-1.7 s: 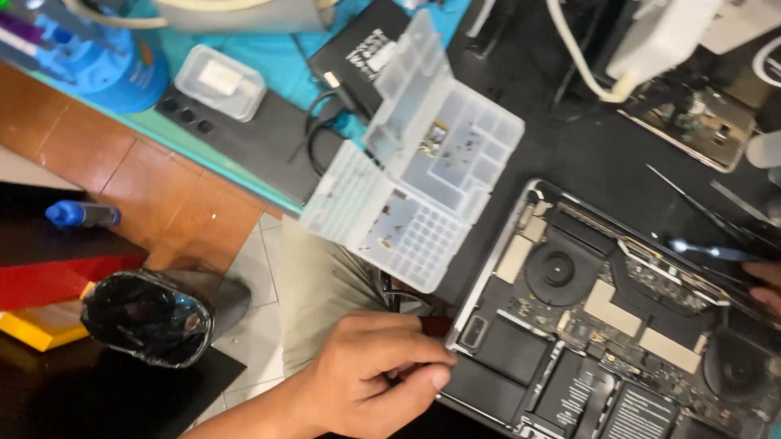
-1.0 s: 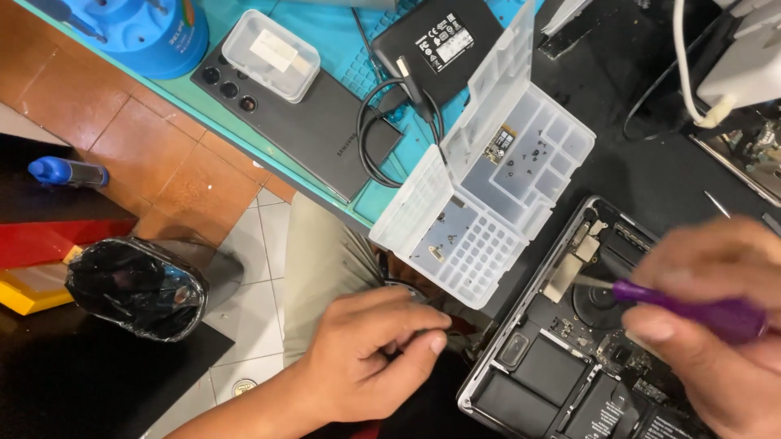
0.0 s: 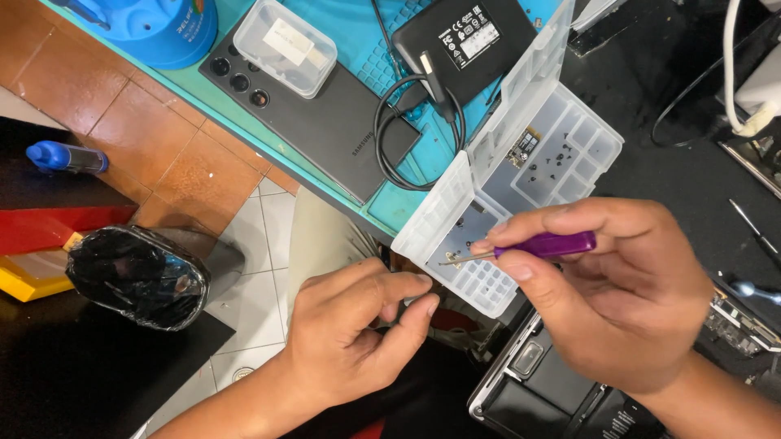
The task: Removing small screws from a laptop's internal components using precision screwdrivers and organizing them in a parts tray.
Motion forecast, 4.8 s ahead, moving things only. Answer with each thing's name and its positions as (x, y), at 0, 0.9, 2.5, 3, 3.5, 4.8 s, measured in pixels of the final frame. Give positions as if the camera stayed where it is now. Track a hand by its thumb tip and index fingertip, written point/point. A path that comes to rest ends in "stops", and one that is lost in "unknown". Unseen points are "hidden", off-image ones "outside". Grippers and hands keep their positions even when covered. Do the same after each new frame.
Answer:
purple-handled precision screwdriver: (525, 249) (602, 279) hidden hidden (618, 211) (578, 259)
left hand: (431, 299)/(423, 284) (392, 281)/(385, 271) (467, 412)/(469, 400) (467, 414)/(477, 393) (467, 401)/(469, 387) (475, 286)/(467, 258)
right hand: (505, 266)/(541, 225) (588, 280)/(650, 267) unknown

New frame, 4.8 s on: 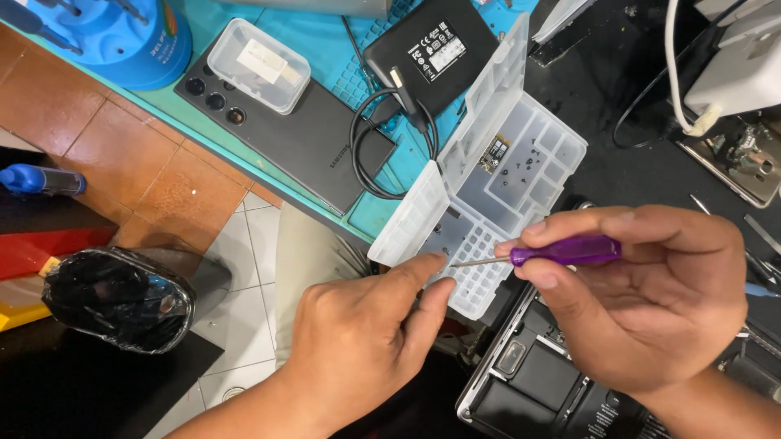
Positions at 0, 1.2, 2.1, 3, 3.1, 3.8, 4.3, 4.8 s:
purple-handled precision screwdriver: (539, 255) outside outside outside outside outside outside outside
left hand: (446, 286)/(436, 259) outside (717, 334)/(739, 333) (714, 333)/(737, 328) (714, 334)/(736, 326) (720, 333)/(742, 327) (733, 329)/(727, 333) (735, 326)/(731, 330)
right hand: (534, 269)/(613, 224) outside outside outside outside outside outside outside

